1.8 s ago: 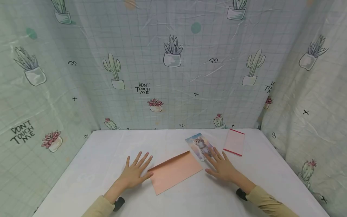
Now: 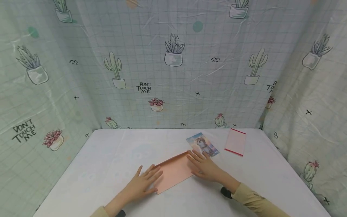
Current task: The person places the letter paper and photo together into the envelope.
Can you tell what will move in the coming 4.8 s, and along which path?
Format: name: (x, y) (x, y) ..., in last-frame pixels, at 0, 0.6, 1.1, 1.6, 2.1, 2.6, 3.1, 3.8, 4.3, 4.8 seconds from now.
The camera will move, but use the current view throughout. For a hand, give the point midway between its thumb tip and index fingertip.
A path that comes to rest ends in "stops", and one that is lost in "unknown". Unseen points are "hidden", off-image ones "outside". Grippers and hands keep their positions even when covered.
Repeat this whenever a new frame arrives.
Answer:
left hand: (159, 181) (164, 185) (165, 187) (165, 188) (165, 187) (164, 188) (164, 187) (161, 181) unknown
right hand: (188, 164) (184, 166) (182, 167) (182, 167) (181, 165) (179, 162) (177, 161) unknown

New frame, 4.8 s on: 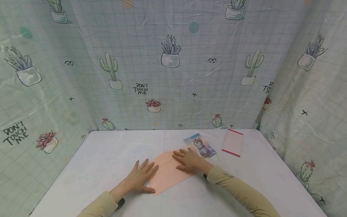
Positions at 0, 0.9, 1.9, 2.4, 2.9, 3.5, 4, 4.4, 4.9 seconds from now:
right hand: (173, 162) (183, 161) (199, 153) (205, 149) (205, 149) (203, 149) (202, 147) (206, 143) (209, 140)

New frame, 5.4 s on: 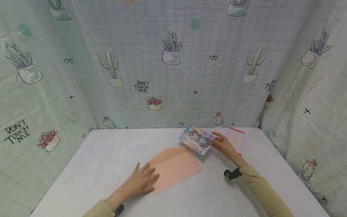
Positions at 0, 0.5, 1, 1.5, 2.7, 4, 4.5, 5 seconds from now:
cat photo: (197, 140) (193, 143) (192, 150) (192, 154) (191, 150) (182, 143) (179, 145) (176, 147)
right hand: (210, 137) (209, 139) (206, 141) (204, 144) (202, 139) (191, 129) (187, 132) (184, 134)

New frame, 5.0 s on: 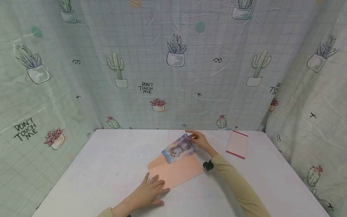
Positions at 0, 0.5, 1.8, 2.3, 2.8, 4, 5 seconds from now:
cat photo: (179, 149) (176, 151) (171, 156) (172, 156) (173, 158) (169, 161) (166, 162)
left hand: (166, 197) (166, 197) (167, 199) (167, 198) (167, 198) (167, 197) (156, 179)
right hand: (187, 135) (184, 138) (179, 144) (180, 146) (181, 149) (177, 156) (169, 163)

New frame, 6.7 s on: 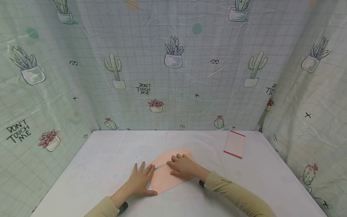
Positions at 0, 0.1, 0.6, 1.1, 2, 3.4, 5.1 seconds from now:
red-edged letter paper: (235, 145) (235, 145) (235, 145) (235, 145) (235, 145) (235, 143) (246, 149)
left hand: (155, 180) (154, 180) (154, 180) (151, 177) (148, 177) stops
right hand: (168, 169) (168, 169) (172, 167) (181, 163) (209, 153) (226, 149) (230, 142)

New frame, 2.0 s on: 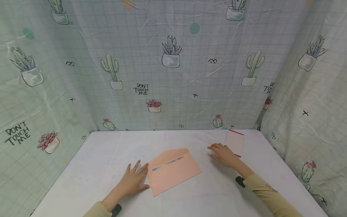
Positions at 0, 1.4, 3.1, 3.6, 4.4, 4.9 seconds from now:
red-edged letter paper: (234, 143) (234, 142) (245, 148) (230, 145) (206, 137) (201, 142)
right hand: (209, 153) (225, 148) (229, 141) (231, 127) (224, 136) (218, 139)

